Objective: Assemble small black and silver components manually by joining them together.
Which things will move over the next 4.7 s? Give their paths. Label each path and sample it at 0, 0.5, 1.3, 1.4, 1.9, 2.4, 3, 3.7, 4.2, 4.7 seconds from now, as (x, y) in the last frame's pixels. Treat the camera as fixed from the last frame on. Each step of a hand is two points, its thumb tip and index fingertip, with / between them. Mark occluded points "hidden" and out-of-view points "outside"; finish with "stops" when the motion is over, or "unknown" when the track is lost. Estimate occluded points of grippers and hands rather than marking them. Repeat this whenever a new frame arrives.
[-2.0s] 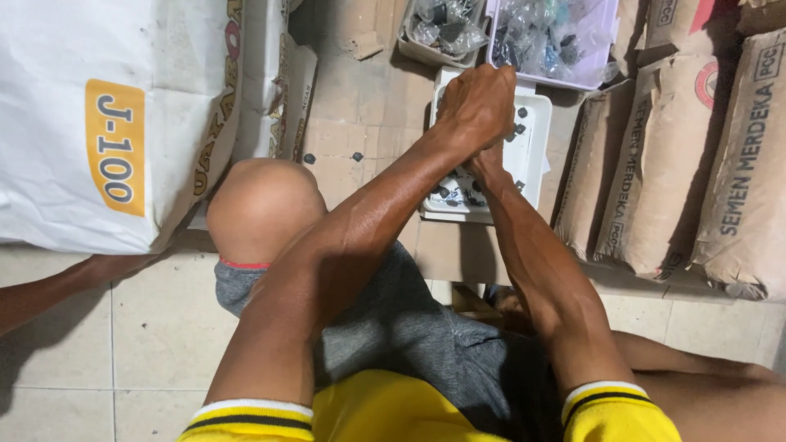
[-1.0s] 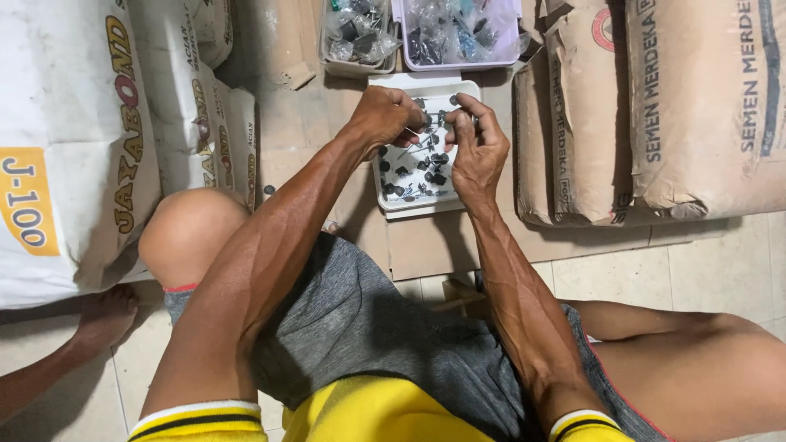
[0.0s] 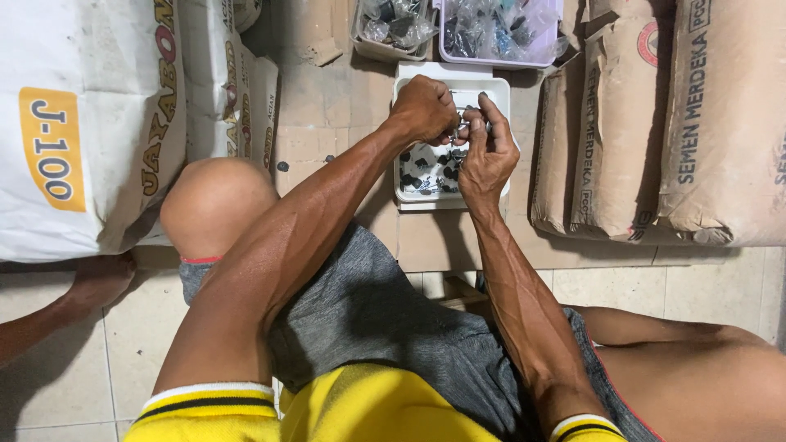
bunch of silver nails with black caps: (459, 120) (465, 120) hidden hidden hidden hidden (470, 104) (502, 109) (484, 119) (492, 121)
silver nail with black cap: hidden hidden hidden hidden hidden hidden hidden (519, 128) (488, 131) hidden
left hand: (455, 122)/(453, 119) (460, 119)/(458, 118) (462, 114)/(462, 102) (467, 90)/(463, 88) (478, 78)/(478, 85) (478, 111)/(470, 111) (457, 100)/(466, 104) (496, 111)/(499, 109) (481, 118)/(482, 118) (481, 112)/(481, 114)
right hand: (478, 118)/(484, 96) (483, 114)/(486, 97) (462, 143)/(468, 124) (450, 151)/(448, 147) (438, 129)/(438, 135) (467, 106)/(480, 96) (449, 168)/(452, 158) (516, 129)/(510, 132) (493, 143)/(486, 142) (495, 138)/(498, 118)

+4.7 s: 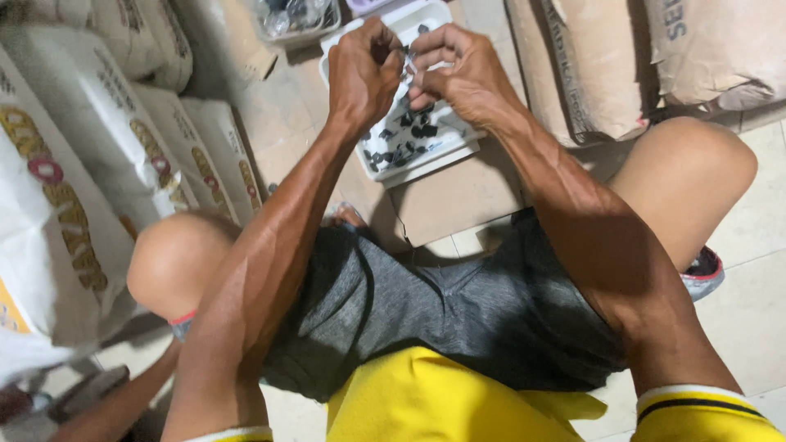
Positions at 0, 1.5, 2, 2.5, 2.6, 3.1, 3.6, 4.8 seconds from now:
bunch of silver nails with black caps: (407, 61) (379, 100) (389, 101) (401, 102) (403, 102) (401, 93) (419, 114) hidden
silver nail with black cap: hidden (438, 123) (422, 107) hidden hidden hidden hidden hidden
silver nail with black cap: hidden hidden hidden hidden hidden (421, 103) (425, 120) hidden
left hand: (391, 56)/(389, 60) (392, 119)/(379, 103) (414, 122)/(412, 92) (389, 102)/(399, 109) (391, 103)/(394, 112) (398, 103)/(402, 100) (405, 103)/(419, 111) (404, 101)/(399, 108)
right hand: (416, 80)/(412, 54) (441, 125)/(442, 123) (422, 103)/(429, 98) (473, 125)/(474, 133) (482, 124)/(475, 140) (442, 107)/(431, 115) (428, 107)/(427, 113) (451, 142)/(452, 140)

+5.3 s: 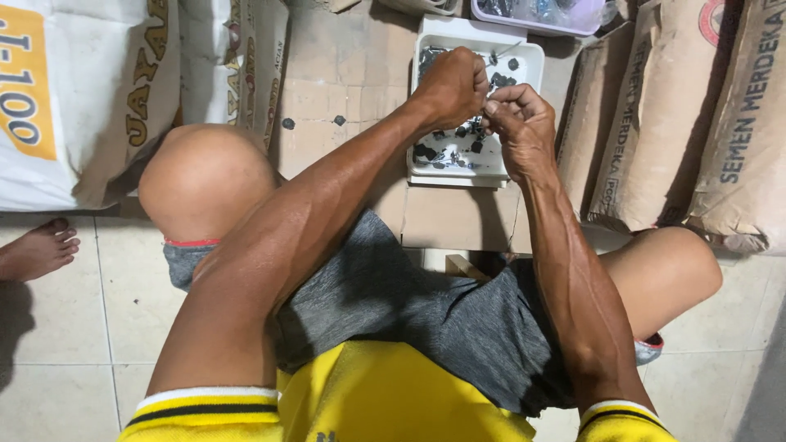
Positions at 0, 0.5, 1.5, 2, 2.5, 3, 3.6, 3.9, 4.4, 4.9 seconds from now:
left hand: (471, 99)/(481, 104) (498, 82)/(505, 84) (482, 85)/(486, 90) (474, 88)/(478, 90) (492, 54)/(498, 53) (512, 56)/(516, 64) (501, 67)/(500, 77) (492, 94)/(494, 98) (496, 94)/(494, 96) (486, 95)/(492, 87)
right hand: (485, 106)/(495, 99) (477, 141)/(481, 138) (500, 135)/(498, 126) (499, 134)/(495, 128) (480, 128)/(478, 119) (494, 110)/(499, 107) (474, 164)/(473, 148) (480, 144)/(477, 148) (508, 102)/(511, 99) (532, 110)/(531, 94)

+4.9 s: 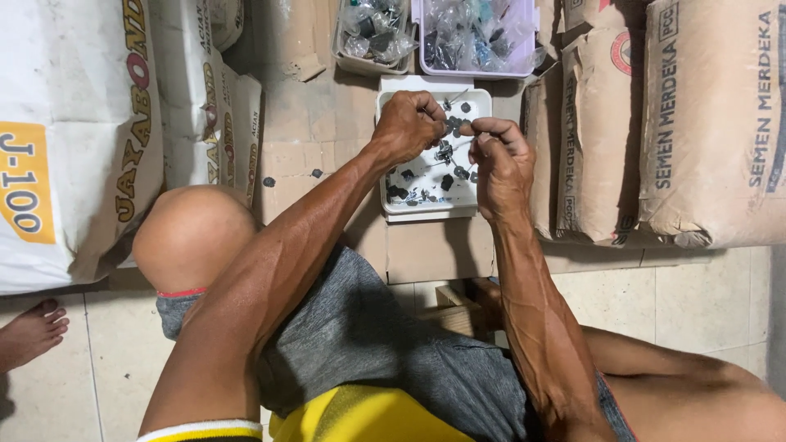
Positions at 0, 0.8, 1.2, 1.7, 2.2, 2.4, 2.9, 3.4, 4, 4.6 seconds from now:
bunch of silver nails with black caps: (451, 124) (448, 138) (447, 127) (433, 110) (435, 109) (436, 108) (435, 108) (436, 109) (451, 125) (449, 125)
right hand: (479, 137)/(476, 123) (450, 142)/(461, 120) (443, 149)/(452, 126) (453, 166)/(456, 162) (470, 156)/(468, 139) (471, 163)/(471, 164) (452, 183)/(453, 182) (453, 178)/(448, 179) (456, 134)/(460, 130) (464, 123)/(477, 112)

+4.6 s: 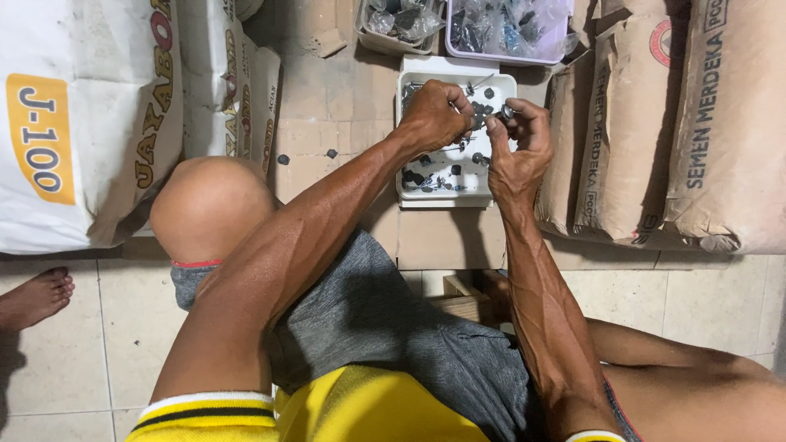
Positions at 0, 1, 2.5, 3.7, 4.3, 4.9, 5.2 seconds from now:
bunch of silver nails with black caps: (476, 117) (484, 125) (491, 128) hidden (486, 102) hidden hidden
round black and silver cap: (506, 113) (507, 124) (502, 129) hidden hidden hidden hidden
left hand: (474, 121)/(471, 122) (478, 125)/(482, 128) (487, 118)/(485, 125) (504, 97)/(497, 86) (480, 125)/(474, 121) (479, 109)/(473, 102) (478, 114)/(468, 113)
right hand: (495, 116)/(509, 104) (502, 125)/(512, 113) (488, 133)/(497, 122) (490, 119)/(496, 99) (527, 96)/(532, 86) (464, 156)/(463, 152) (467, 144)/(471, 146)

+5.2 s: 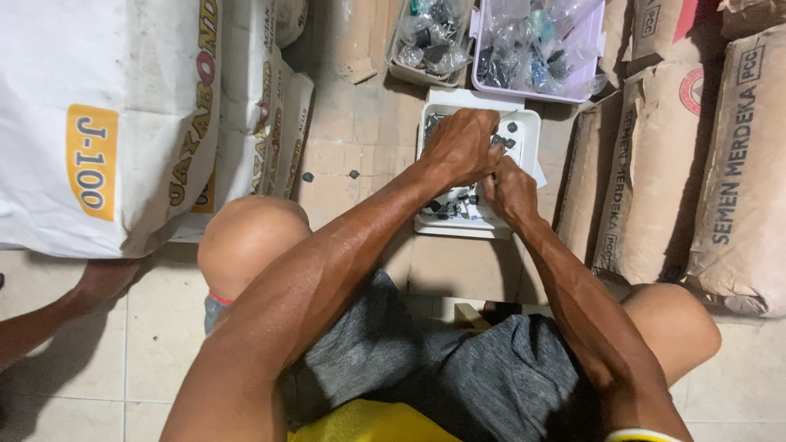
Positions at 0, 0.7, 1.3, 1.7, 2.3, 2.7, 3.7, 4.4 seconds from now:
bunch of silver nails with black caps: hidden (504, 132) (512, 138) (511, 132) (496, 147) (488, 154) (508, 152) (515, 147)
left hand: (499, 148)/(489, 146) (500, 134)/(504, 131) (504, 145)/(506, 142) (510, 127)/(507, 132) (490, 131)/(483, 124) (472, 145)/(476, 145) (502, 147)/(495, 159) (508, 160)/(507, 142)
right hand: (488, 174)/(492, 176) (558, 133)/(550, 116) (532, 127)/(538, 134) (521, 133)/(525, 114) (479, 181)/(460, 180) (504, 156)/(492, 148) (518, 156)/(516, 150) (527, 153)/(528, 147)

